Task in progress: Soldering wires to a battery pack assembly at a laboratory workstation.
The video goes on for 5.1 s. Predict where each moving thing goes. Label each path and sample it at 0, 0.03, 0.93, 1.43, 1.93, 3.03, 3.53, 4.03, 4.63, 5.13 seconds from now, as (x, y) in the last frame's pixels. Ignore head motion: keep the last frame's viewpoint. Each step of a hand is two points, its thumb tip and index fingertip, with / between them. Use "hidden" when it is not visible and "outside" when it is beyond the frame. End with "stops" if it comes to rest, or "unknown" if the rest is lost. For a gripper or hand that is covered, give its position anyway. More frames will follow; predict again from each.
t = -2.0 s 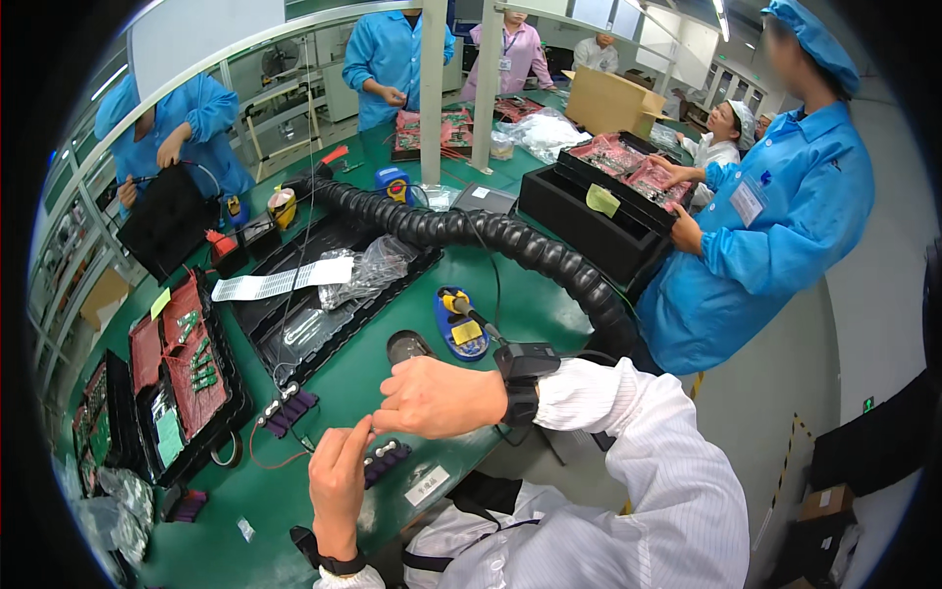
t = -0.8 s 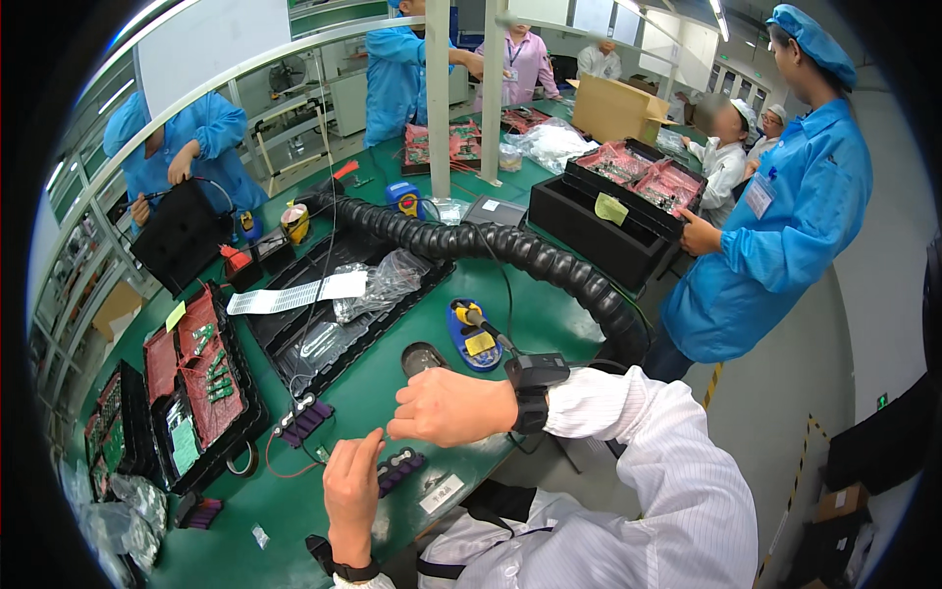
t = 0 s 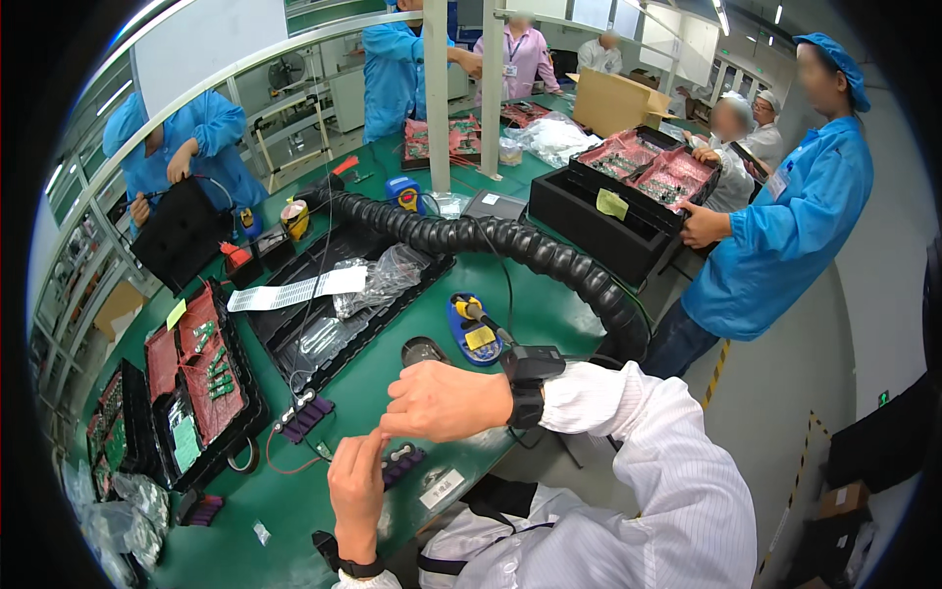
thin silver solder wire: hidden hidden (379, 431) (374, 428) (381, 429) (370, 446) (389, 543) (398, 546) (381, 545) (369, 519)
left hand: (383, 444)/(382, 432) (382, 444)/(380, 432) (376, 444)/(376, 435) (372, 441)/(371, 427) (378, 444)/(372, 430) (350, 474)/(349, 460) (397, 563)/(372, 529) (400, 554)/(388, 545) (376, 555)/(373, 552) (367, 533)/(362, 528)
right hand: (402, 438)/(409, 427) (401, 438)/(411, 427) (406, 435)/(413, 426) (403, 427)/(402, 417) (415, 426)/(398, 420) (409, 433)/(404, 421) (413, 543)/(406, 532) (406, 546)/(412, 534) (425, 479)/(423, 443) (421, 453)/(408, 435)

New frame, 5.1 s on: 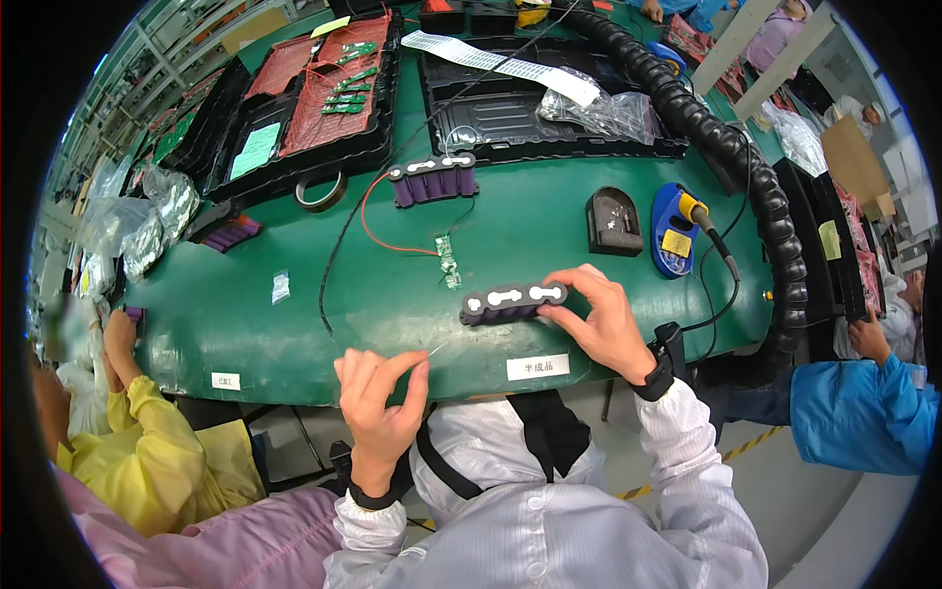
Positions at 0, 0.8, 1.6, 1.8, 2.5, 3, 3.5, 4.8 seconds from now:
thin silver solder wire: (434, 350) (457, 309) (448, 309) (451, 307) (464, 317) stops
purple battery pack with black holder and nickel tabs: (514, 302) (536, 287) stops
soldering iron with grey grip: (723, 249) (723, 249) (733, 275) (696, 290) (671, 274) (693, 274) (686, 276) (686, 315)
left hand: (418, 364)/(419, 357) (442, 317)/(445, 306) (428, 320)/(433, 308) (430, 318)/(435, 307) (449, 332)/(451, 317) (443, 343)/(446, 329) (447, 341)/(450, 328) (447, 338)/(446, 319)
right hand: (547, 313)/(550, 283) (725, 247)/(715, 239) (726, 277)/(733, 259) (686, 290)/(694, 272) (659, 279)/(665, 260) (699, 278)/(694, 256) (694, 289)/(693, 266) (687, 327)/(700, 306)

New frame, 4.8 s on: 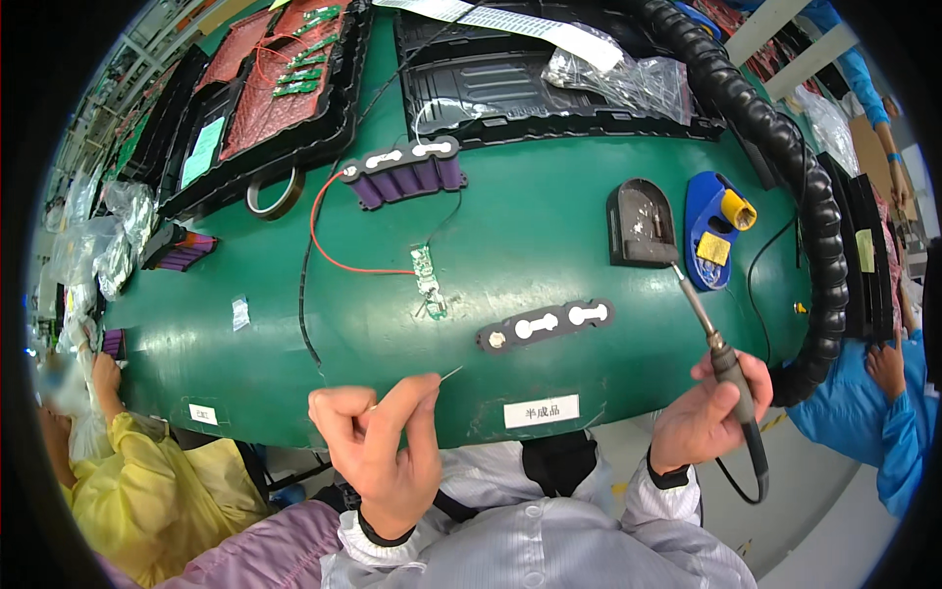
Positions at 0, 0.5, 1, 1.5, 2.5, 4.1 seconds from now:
thin silver solder wire: (447, 375) (477, 349) (483, 352) stops
soldering iron with grey grip: (729, 370) (636, 427) (598, 422) (591, 414) stops
left hand: (428, 389)/(423, 376) (454, 371)/(461, 350) (456, 379)/(467, 358) (459, 377)/(467, 355) stops
right hand: (728, 386)/(743, 350) (594, 472)/(659, 412) (557, 446)/(608, 397) (548, 443)/(600, 393) (551, 440)/(601, 392) (557, 435)/(607, 392)

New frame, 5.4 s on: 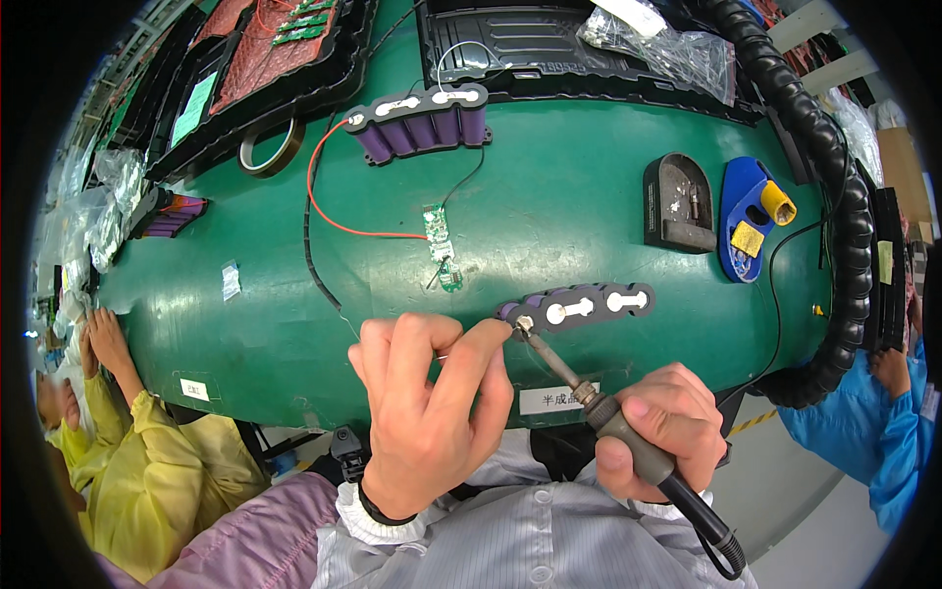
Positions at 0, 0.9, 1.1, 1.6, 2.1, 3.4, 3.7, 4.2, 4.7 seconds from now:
soldering iron with grey grip: (620, 431) (619, 432) (627, 432) (630, 424) (627, 424) (762, 332) (773, 360) (761, 380) (713, 437)
left hand: (481, 355)/(497, 328) (482, 354)/(498, 328) (477, 355)/(494, 330) (476, 354)/(493, 329) (480, 354)/(497, 329) (471, 345)/(470, 340) (505, 348)/(509, 340) (505, 348)/(512, 337) (514, 338)/(526, 327)
right hand: (570, 445)/(631, 404) (570, 442)/(628, 403) (580, 447)/(640, 404) (588, 439)/(643, 398) (581, 439)/(639, 398) (742, 309)/(755, 290) (751, 349)/(776, 327) (737, 403)/(777, 344) (660, 455)/(721, 403)

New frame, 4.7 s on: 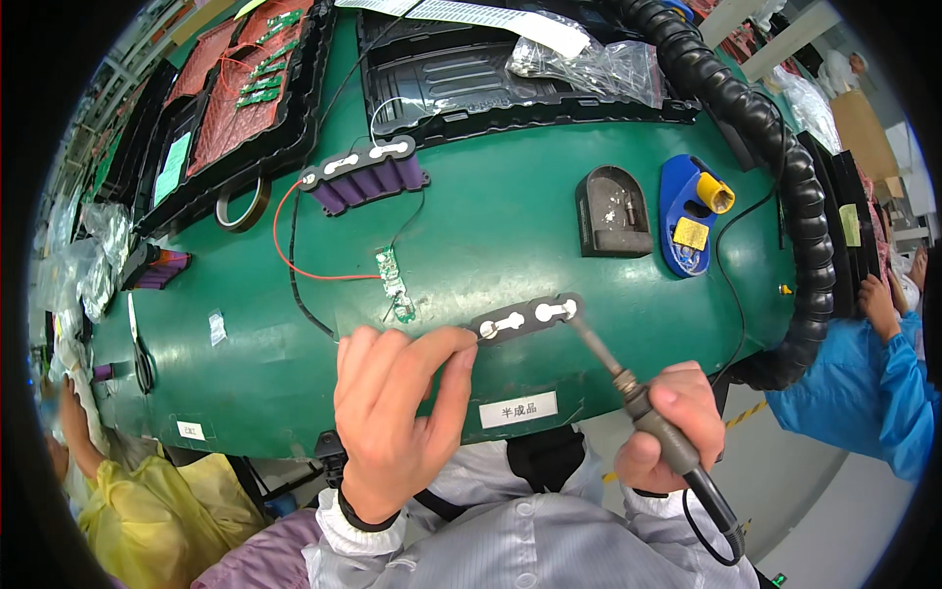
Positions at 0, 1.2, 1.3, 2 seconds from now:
soldering iron with grey grip: (655, 424) (612, 412) stops
left hand: (458, 356)/(461, 343) (472, 352)/(478, 335) stops
right hand: (605, 447)/(657, 391) (568, 416)/(599, 374) stops

